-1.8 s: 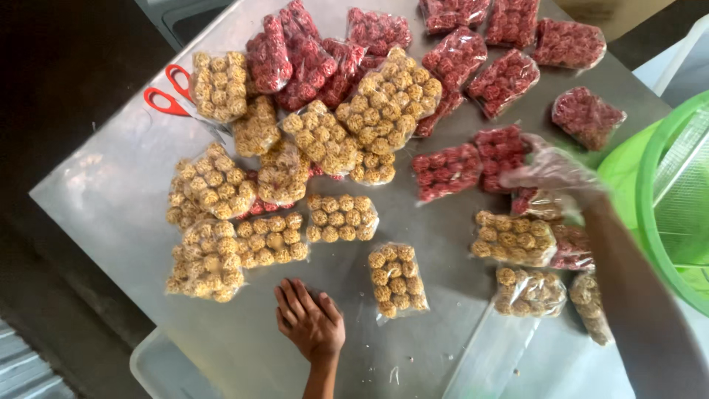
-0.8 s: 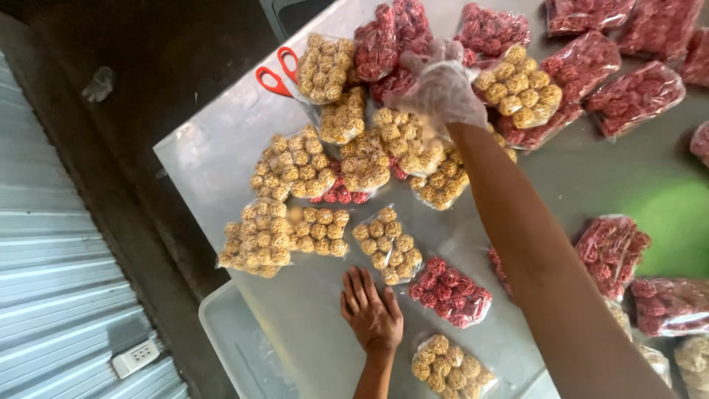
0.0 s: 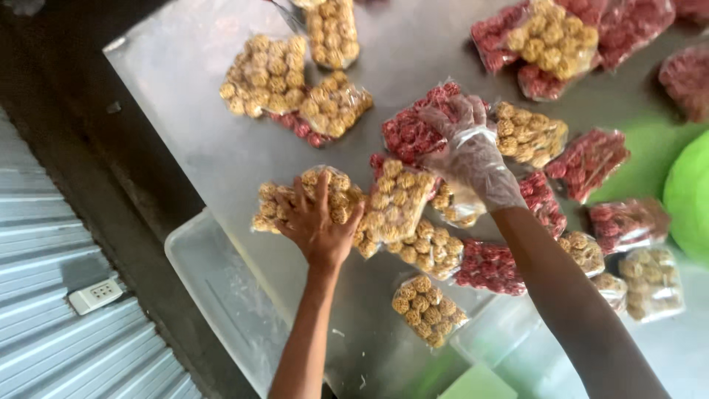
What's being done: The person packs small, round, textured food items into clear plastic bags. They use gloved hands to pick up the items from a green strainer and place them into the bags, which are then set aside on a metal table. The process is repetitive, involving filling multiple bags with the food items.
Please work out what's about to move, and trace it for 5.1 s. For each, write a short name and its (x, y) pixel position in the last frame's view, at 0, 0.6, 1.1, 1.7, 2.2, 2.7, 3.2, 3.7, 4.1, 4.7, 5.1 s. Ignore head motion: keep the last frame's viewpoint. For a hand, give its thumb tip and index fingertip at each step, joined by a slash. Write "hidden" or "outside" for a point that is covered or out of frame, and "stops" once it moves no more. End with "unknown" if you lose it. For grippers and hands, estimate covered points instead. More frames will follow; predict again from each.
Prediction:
packet of red balls: (421, 122) (435, 230) (435, 230) (448, 207) outside outside outside outside outside outside hidden
packet of red balls: (490, 267) (490, 314) (517, 321) stops
packet of golden balls: (327, 196) (358, 277) (414, 351) (408, 338) stops
packet of golden balls: (456, 203) (499, 247) stops
packet of red balls: (382, 166) (437, 262) stops
packet of golden balls: (397, 202) (425, 304) stops
packet of golden balls: (430, 248) (459, 310) stops
packet of golden balls: (360, 227) (368, 252) (374, 273) stops
packet of golden balls: (277, 208) (307, 296) (322, 291) stops
left hand: (364, 208)/(322, 174) (391, 324)/(357, 291) (434, 384)/(412, 340) (451, 206)/(414, 195) outside outside outside outside outside outside (373, 384)/(346, 359)
right hand: (419, 169)/(423, 115) (477, 340)/(477, 317) outside outside outside outside outside outside outside outside outside

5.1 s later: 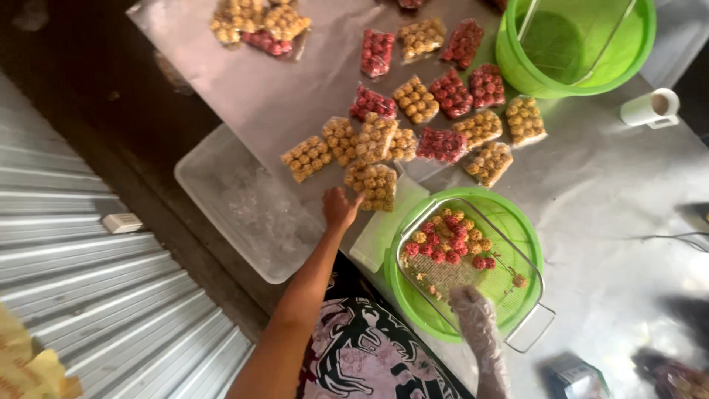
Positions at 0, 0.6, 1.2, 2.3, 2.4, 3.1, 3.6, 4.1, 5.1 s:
packet of red balls: (441, 145) (441, 145) (441, 145) (441, 145) (441, 145) (470, 127) (497, 261) (485, 291) (408, 219)
packet of golden balls: (379, 187) (412, 199) (472, 290) (366, 174) (340, 169) (347, 178) stops
left hand: (362, 194)/(341, 188) (412, 204)/(404, 193) (475, 299)/(469, 297) (376, 175)/(358, 161) (392, 162)/(373, 135) (469, 150)/(460, 116) (501, 285)/(482, 258) (477, 293)/(471, 289) (409, 209)/(406, 211)
right hand: (455, 292)/(452, 295) (488, 292)/(471, 268) (486, 302)/(479, 294) (486, 276)/(477, 279) (478, 268)/(470, 270) (463, 302)/(454, 306) (490, 278)/(476, 272) (528, 317)/(507, 295) (476, 302)/(478, 303)

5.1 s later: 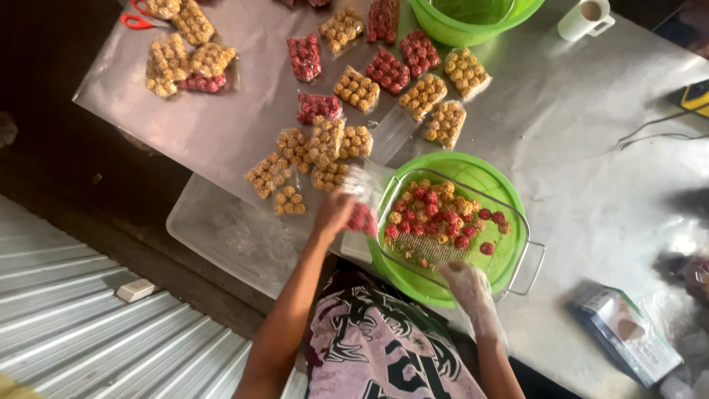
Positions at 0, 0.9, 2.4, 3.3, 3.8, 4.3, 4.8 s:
packet of red balls: (358, 211) (334, 154) stops
clear plastic bag for mixed balls: hidden hidden (659, 286) (642, 323) (616, 323) (599, 312) (605, 290)
left hand: (354, 201)/(355, 204) (364, 195)/(358, 197) (675, 277)/(673, 256) (640, 319)/(659, 320) (662, 287)/(643, 270) (625, 308)/(612, 301) (584, 279)/(612, 260)
right hand: (441, 268)/(448, 268) (461, 268)/(461, 268) (639, 305)/(631, 282) (678, 297)/(643, 287) (662, 317)/(673, 304) (624, 301)/(605, 290) (622, 296)/(627, 279)

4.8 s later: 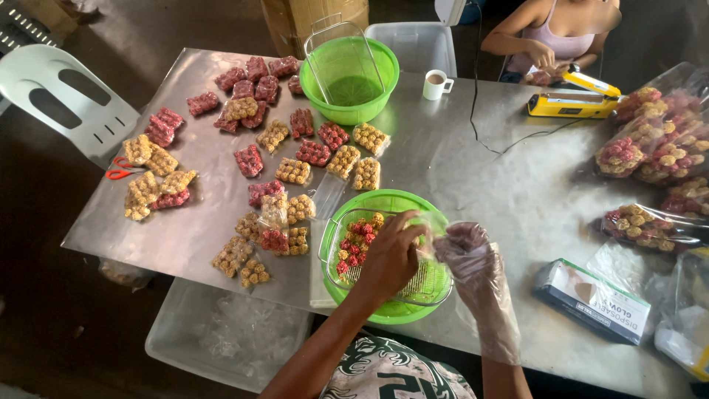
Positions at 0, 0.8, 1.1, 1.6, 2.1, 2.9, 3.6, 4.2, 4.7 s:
clear plastic bag for mixed balls: (432, 244) (438, 248) (388, 257) (355, 247) (360, 233) (351, 244) (370, 239) (355, 237) (361, 237)
left hand: (417, 242)/(424, 221) (444, 306)/(465, 272) (348, 261)/(364, 230) (327, 256)/(332, 217) (349, 252)/(352, 212) (334, 254)/(325, 211) (361, 253)/(352, 211) (342, 253)/(333, 214) (346, 252)/(341, 216)
right hand: (439, 243)/(447, 234) (397, 224)/(396, 221) (375, 248)/(374, 247) (369, 257)/(372, 229) (397, 239)/(400, 226) (366, 235)/(366, 220) (394, 216)/(398, 206) (388, 254)/(379, 244) (390, 249)/(394, 244)

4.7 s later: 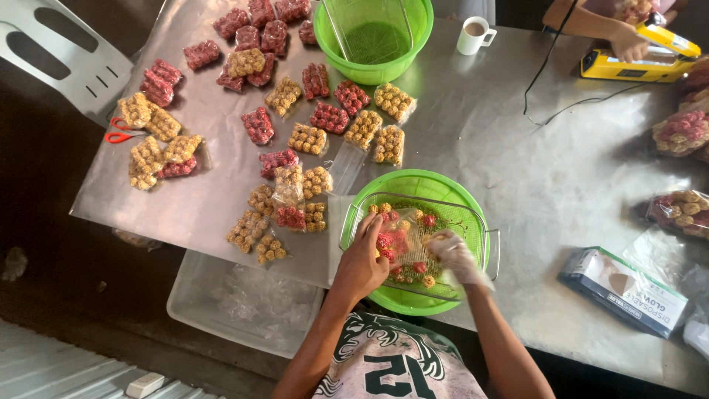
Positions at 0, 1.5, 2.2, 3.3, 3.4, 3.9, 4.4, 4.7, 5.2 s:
clear plastic bag for mixed balls: (399, 241) (396, 243) (348, 245) (365, 250) (368, 252) (378, 251) (390, 249) (408, 256) (400, 248)
left hand: (381, 256)/(377, 215) (378, 261)/(376, 217) (330, 266)/(322, 224) (350, 268)/(349, 228) (353, 269)/(352, 228) (362, 267)/(360, 225) (378, 266)/(373, 224) (404, 278)/(397, 229) (383, 268)/(380, 221)
right hand: (426, 244)/(429, 236) (429, 221)/(442, 200) (395, 220)/(412, 210) (373, 256)/(371, 244) (374, 262)/(372, 252) (396, 287)/(390, 273) (416, 263)/(414, 251) (427, 248)/(425, 229) (448, 257)/(455, 246)

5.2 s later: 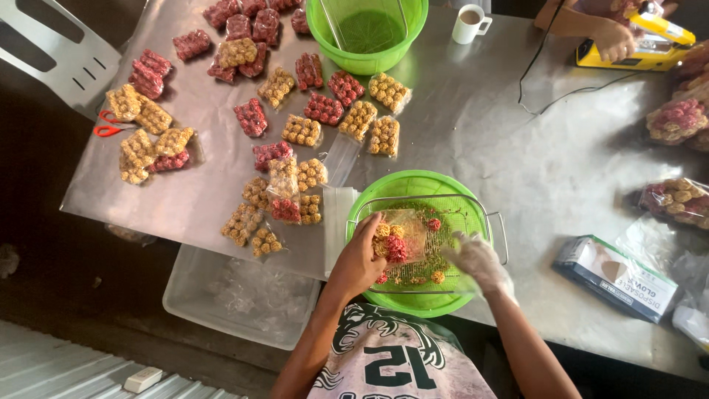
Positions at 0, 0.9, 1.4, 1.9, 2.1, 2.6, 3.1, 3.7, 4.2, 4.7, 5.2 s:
clear plastic bag for mixed balls: (398, 239) (392, 233) (384, 242) (345, 202) (332, 206) (354, 223) (399, 227) (387, 222) (392, 218) (430, 222) (436, 230)
left hand: (380, 259)/(377, 212) (372, 250)/(371, 203) (368, 259)/(367, 213) (327, 224)/(319, 179) (324, 231)/(316, 186) (341, 240)/(338, 195) (389, 243)/(389, 199) (374, 238)/(374, 194) (378, 240)/(377, 195) (418, 236)/(421, 195) (426, 245)/(432, 209)
right hand: (445, 248)/(452, 237) (416, 222)/(422, 209) (412, 244)/(409, 244) (388, 220)/(395, 207) (369, 254)/(368, 233) (365, 268)/(367, 246) (424, 226)/(453, 196) (401, 275)/(400, 264) (395, 257)/(395, 253) (449, 220)/(454, 214) (446, 267)/(440, 249)

